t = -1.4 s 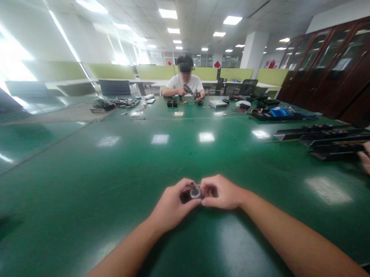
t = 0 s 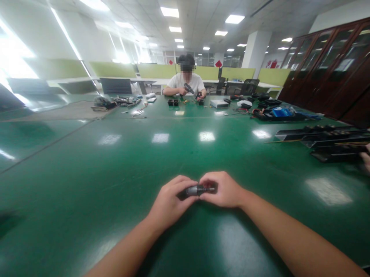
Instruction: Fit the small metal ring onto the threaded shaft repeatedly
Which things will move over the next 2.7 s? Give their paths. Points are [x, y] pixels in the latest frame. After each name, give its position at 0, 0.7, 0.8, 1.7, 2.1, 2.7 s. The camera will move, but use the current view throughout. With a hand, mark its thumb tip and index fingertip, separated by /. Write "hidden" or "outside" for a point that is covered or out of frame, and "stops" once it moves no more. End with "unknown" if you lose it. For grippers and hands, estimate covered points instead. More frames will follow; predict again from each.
metal cylindrical part with threaded shaft and ring: [197, 190] [197, 192] [197, 192] [193, 192] [192, 191] [189, 188]
right hand: [202, 198]/[200, 189] [203, 197]/[201, 194] [203, 197]/[202, 195] [204, 197]/[204, 196] [202, 197]/[205, 194] [203, 193]/[205, 191]

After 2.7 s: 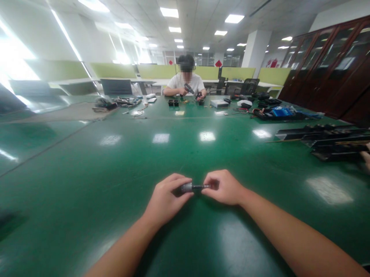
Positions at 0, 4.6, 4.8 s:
metal cylindrical part with threaded shaft and ring: [190, 188] hidden [169, 175]
right hand: [204, 192]/[206, 191] [198, 199]/[205, 199] [199, 198]/[204, 197]

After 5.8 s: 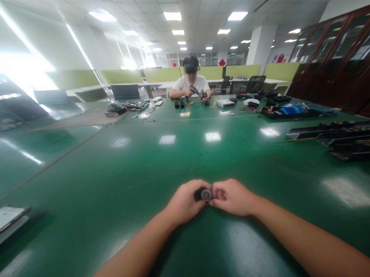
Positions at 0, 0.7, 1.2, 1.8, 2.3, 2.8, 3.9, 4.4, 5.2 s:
metal cylindrical part with threaded shaft and ring: [206, 195] [207, 192] [206, 188] stops
left hand: [206, 201]/[211, 192] [210, 198]/[212, 189] [205, 193]/[212, 183] [207, 193]/[210, 185] [207, 194]/[211, 185] [207, 195]/[213, 185] [206, 195]/[212, 185] [206, 194]/[211, 185] [204, 192]/[210, 183]
right hand: [212, 204]/[216, 202] [213, 205]/[216, 202] [218, 194]/[212, 186] [218, 193]/[212, 185] [215, 191]/[212, 189] stops

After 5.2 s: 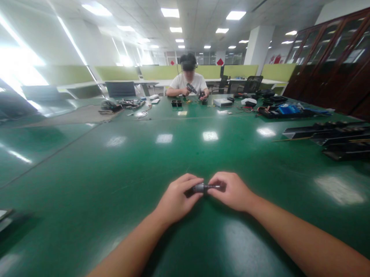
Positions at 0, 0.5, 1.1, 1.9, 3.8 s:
metal cylindrical part with threaded shaft and ring: [202, 188] [200, 187] [198, 185] [196, 183] [27, 265]
left hand: [200, 192]/[206, 183] [199, 191]/[204, 182] [196, 189]/[201, 180] [194, 188]/[199, 179] [171, 217]/[177, 198]
right hand: [210, 191]/[209, 189] [210, 191]/[211, 188] [212, 188]/[212, 187] [213, 186]/[213, 185] [205, 199]/[208, 196]

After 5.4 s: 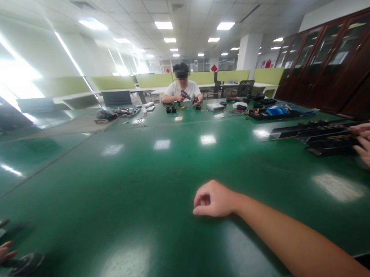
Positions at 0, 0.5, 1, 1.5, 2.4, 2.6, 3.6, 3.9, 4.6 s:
metal cylindrical part with threaded shaft and ring: [24, 264] [111, 227] [159, 207] [189, 195] [188, 197] [187, 197] [190, 190] [189, 193] [190, 187]
right hand: [194, 215]/[195, 211] [194, 216]/[195, 211] [194, 217]/[196, 211] [198, 205]/[199, 204] [200, 207]/[201, 202] [200, 208]/[201, 201] [199, 208]/[199, 201] [200, 208]/[199, 201] [199, 201]/[201, 198]

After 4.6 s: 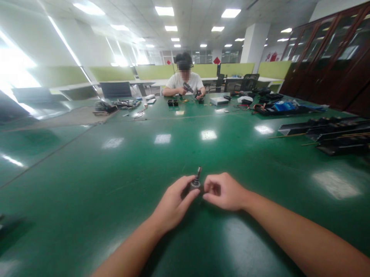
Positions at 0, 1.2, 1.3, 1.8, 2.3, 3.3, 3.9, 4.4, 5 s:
metal cylindrical part with threaded shaft and ring: [195, 184] [198, 189] [198, 190] [198, 191] [198, 191] [198, 192] [197, 191] [194, 190] [191, 188]
left hand: [196, 191]/[199, 179] [198, 195]/[199, 185] [198, 196]/[200, 187] [199, 196]/[201, 189] [198, 197]/[200, 189] [197, 197]/[199, 189] [196, 197]/[198, 189] [194, 195]/[196, 186] [191, 194]/[193, 185]
right hand: [206, 199]/[207, 196] [206, 194]/[202, 188] [206, 195]/[202, 189] [206, 196]/[203, 193] [207, 197]/[205, 194] [206, 198]/[205, 194] [206, 196]/[206, 193] [207, 193]/[207, 191] [208, 191]/[208, 190]

